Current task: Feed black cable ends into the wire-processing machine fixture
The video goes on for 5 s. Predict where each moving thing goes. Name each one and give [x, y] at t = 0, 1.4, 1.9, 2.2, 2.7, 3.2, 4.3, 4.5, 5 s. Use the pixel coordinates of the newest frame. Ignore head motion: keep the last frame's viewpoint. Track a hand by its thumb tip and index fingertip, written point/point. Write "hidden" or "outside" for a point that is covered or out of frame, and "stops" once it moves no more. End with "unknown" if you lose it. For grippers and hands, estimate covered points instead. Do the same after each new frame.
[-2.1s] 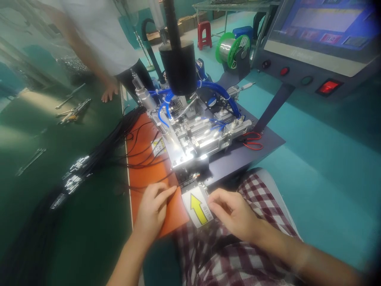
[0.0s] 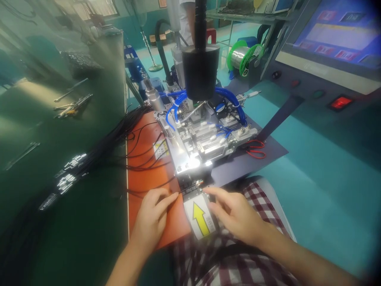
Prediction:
left hand: [165, 202]/[178, 196] [166, 201]/[179, 196] [165, 202]/[176, 197] [166, 202]/[176, 197] [166, 202]/[177, 197] [166, 203]/[177, 197] [162, 212]/[168, 198] [161, 221]/[170, 201] [164, 220]/[170, 199]
right hand: [210, 203]/[202, 194] [212, 182]/[208, 183] [215, 217]/[209, 217] [214, 236]/[208, 239] [209, 274]/[205, 274] [210, 274]/[206, 277] [163, 243]/[173, 208] [163, 240]/[171, 206] [167, 240]/[173, 214]

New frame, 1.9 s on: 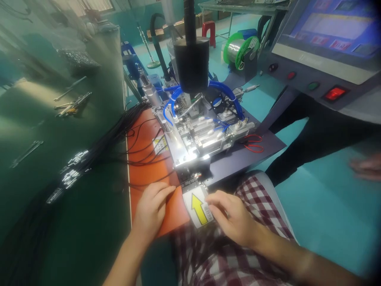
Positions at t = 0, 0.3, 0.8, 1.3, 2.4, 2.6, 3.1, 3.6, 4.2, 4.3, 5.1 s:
left hand: [164, 193]/[175, 189] [165, 194]/[175, 189] [166, 193]/[176, 189] [166, 195]/[176, 189] [162, 203]/[168, 191] [161, 211]/[169, 193] [164, 211]/[169, 191] [165, 211]/[167, 191] [182, 218]/[168, 190] [185, 220]/[168, 190] [175, 228]/[167, 193]
right hand: [212, 206]/[206, 206] [211, 223]/[205, 226] [205, 255]/[202, 256] [206, 255]/[202, 259] [163, 230]/[172, 199] [163, 227]/[170, 197] [166, 227]/[172, 204] [211, 223]/[202, 216] [209, 244]/[201, 242] [209, 244]/[201, 242] [207, 255]/[200, 250]

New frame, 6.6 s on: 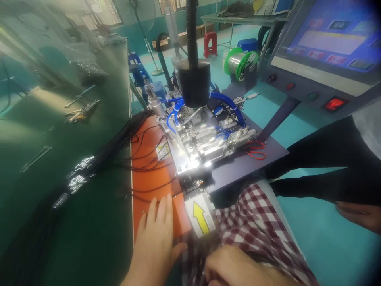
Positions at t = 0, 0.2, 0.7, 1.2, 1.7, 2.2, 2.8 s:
left hand: [172, 234]/[170, 198] [173, 235]/[170, 198] [173, 234]/[169, 199] [175, 234]/[169, 198] [176, 234]/[169, 198] [191, 230]/[169, 188] [173, 214]/[167, 191]
right hand: outside/[211, 284] [220, 285]/outside [222, 281]/[217, 282] [222, 279]/[218, 279] [228, 274]/[226, 276] [226, 284]/outside outside

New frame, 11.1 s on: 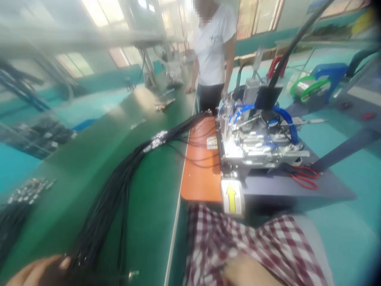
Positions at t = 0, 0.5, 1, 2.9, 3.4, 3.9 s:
bundle of black cables: hidden hidden [89, 196] [150, 127] stops
black cable: hidden hidden hidden [194, 113] [186, 89] [185, 144]

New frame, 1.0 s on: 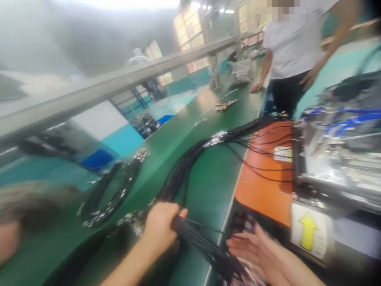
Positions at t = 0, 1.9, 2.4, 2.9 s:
bundle of black cables: [182, 168] [218, 127] stops
black cable: hidden [263, 114] [263, 89] [251, 147]
left hand: [181, 209]/[172, 220] [268, 114]/[264, 112] [265, 86]/[267, 88] [246, 149]/[247, 158]

